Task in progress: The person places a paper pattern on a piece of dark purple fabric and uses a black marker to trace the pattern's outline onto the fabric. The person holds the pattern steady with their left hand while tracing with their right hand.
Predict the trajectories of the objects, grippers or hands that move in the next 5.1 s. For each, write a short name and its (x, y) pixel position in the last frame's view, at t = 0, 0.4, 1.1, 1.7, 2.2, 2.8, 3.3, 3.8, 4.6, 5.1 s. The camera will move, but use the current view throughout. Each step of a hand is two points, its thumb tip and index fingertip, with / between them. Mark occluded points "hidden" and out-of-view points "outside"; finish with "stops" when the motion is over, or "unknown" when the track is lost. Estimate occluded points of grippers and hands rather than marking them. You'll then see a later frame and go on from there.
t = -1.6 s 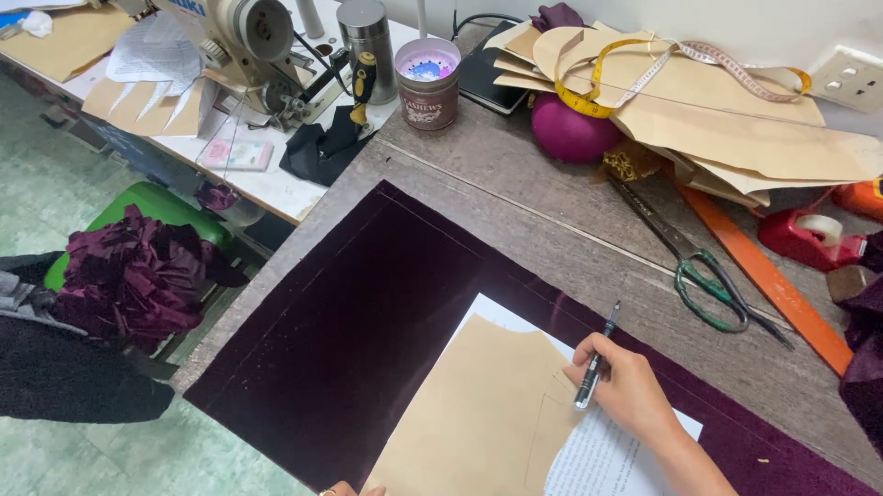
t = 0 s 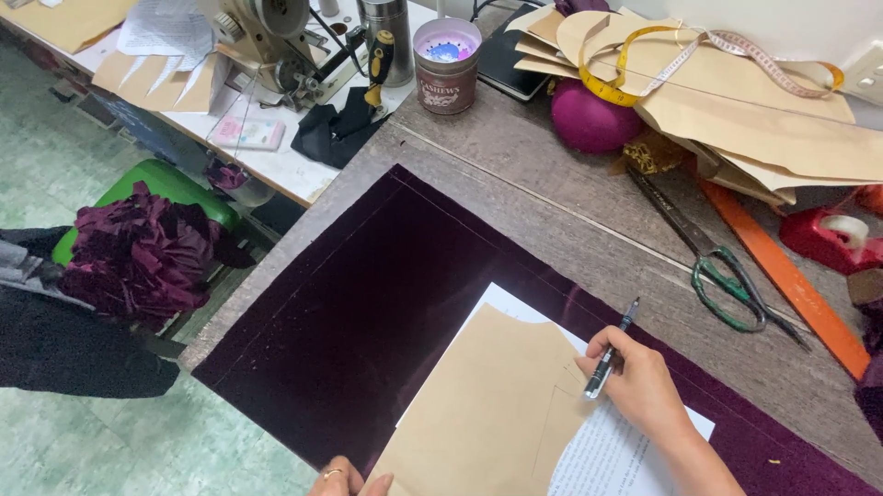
tan paper bodice pattern: (483, 420) (483, 418) (477, 417) (478, 411) (477, 411) (484, 400) stops
left hand: (389, 470)/(354, 491) (398, 439)/(428, 421) (549, 424)/(532, 360) (550, 401)/(524, 339) (549, 402)/(521, 339) (552, 398)/(526, 332) (555, 388)/(556, 327) (559, 387)/(558, 327) (556, 397)/(551, 333) (553, 395)/(555, 333)

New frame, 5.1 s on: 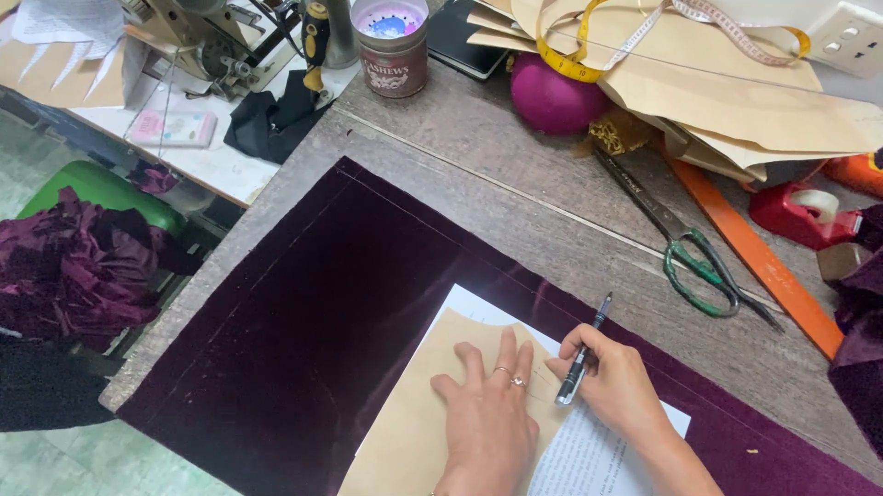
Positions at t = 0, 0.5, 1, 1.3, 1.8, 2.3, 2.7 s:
black marker pen: (584, 353) (584, 352) (555, 369) (536, 368) stops
left hand: (526, 413)/(525, 343) (528, 413)/(527, 344) (525, 408)/(521, 354) (509, 410)/(496, 353) (515, 435)/(473, 376) (503, 449)/(473, 374) (468, 463)/(483, 364)
right hand: (551, 365)/(565, 368) (550, 363)/(566, 367) (533, 360)/(518, 346) (507, 376)/(498, 351) (490, 391)/(497, 369) (490, 390)/(498, 366) (503, 380)/(497, 366)

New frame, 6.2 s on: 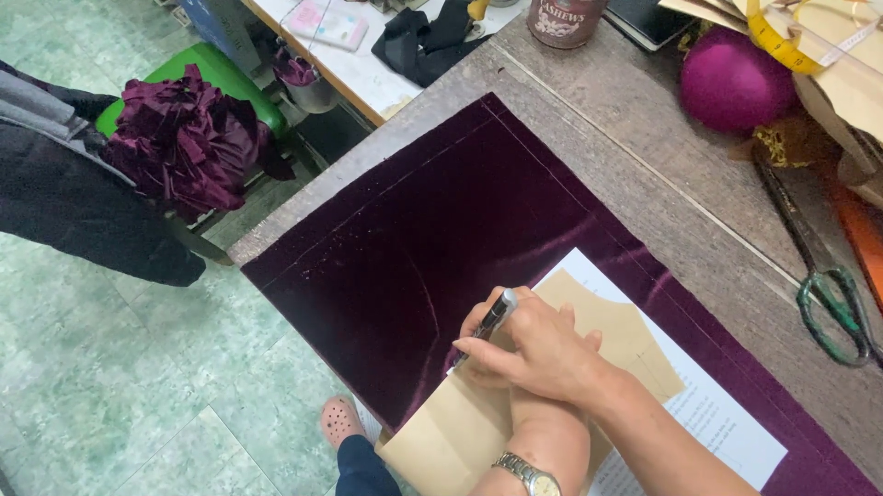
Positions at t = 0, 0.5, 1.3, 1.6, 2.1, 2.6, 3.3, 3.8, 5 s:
black marker pen: (481, 329) (476, 329) (509, 303) (503, 307) (514, 297) (509, 300) (511, 299) (503, 304) (513, 300)
right hand: (452, 347)/(459, 344) (445, 349)/(455, 351) (479, 321)/(480, 317) (475, 323)/(477, 324) (485, 313)/(486, 313) (480, 313)/(484, 316) (484, 311)/(488, 311) (476, 315)/(485, 328) (486, 313)/(488, 313)

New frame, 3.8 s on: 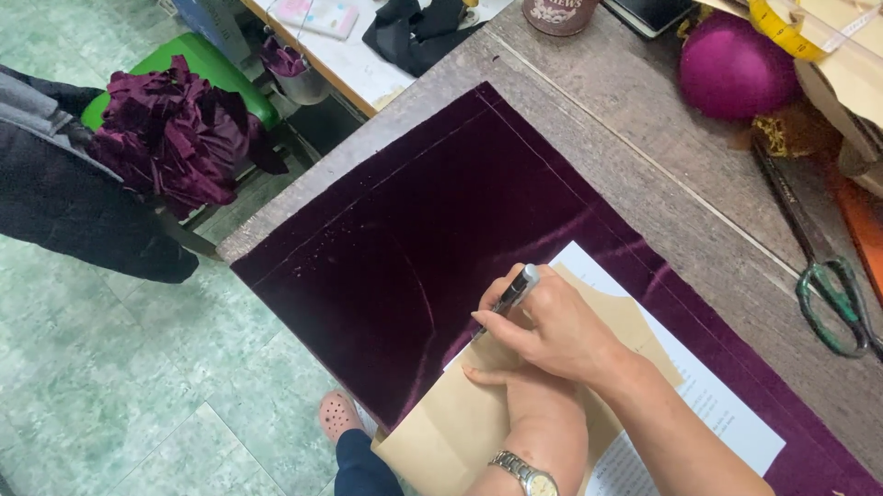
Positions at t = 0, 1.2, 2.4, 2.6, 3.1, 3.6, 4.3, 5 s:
black marker pen: (505, 302) (515, 297) (566, 258) (585, 250) (618, 249) (624, 255) (576, 259) (574, 257)
left hand: (548, 404)/(552, 382) (548, 415)/(552, 390) (556, 404)/(564, 366) (556, 402)/(575, 352) (561, 394)/(593, 324) (584, 433)/(591, 326) (582, 431)/(573, 363) (568, 418)/(575, 366)
right hand: (477, 313)/(487, 326) (488, 310)/(490, 311) (535, 265)/(539, 273) (557, 257)/(556, 262) (610, 237)/(589, 249) (621, 243)/(600, 252) (550, 265)/(554, 275) (549, 263)/(550, 270)

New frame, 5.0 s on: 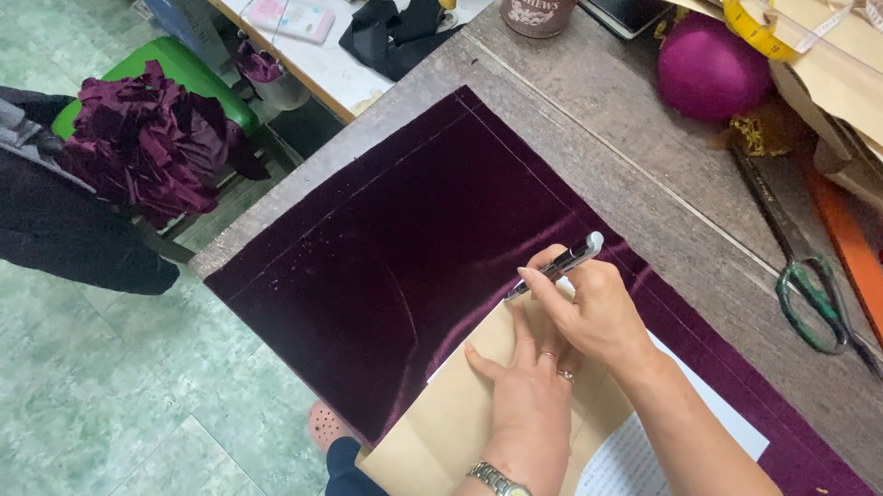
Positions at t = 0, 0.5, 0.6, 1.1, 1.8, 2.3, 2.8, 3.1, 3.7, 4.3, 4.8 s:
black marker pen: (555, 266) (554, 265) (554, 266) (540, 273) (526, 284) (539, 273) (555, 263) (552, 263) stops
left hand: (553, 427)/(560, 373) (549, 424)/(563, 367) (549, 424)/(561, 375) (549, 426)/(570, 354) (523, 402)/(544, 351) (549, 424)/(569, 351) (547, 418)/(556, 375) (547, 408)/(565, 360) (539, 409)/(567, 357) (544, 420)/(558, 362) (548, 414)/(572, 348)
right hand: (530, 273)/(531, 279) (528, 271)/(530, 280) (527, 272)/(529, 281) (511, 283)/(516, 289) (499, 293)/(503, 303) (513, 283)/(517, 290) (527, 268)/(532, 283) (526, 269)/(529, 280) (517, 275)/(527, 285) stops

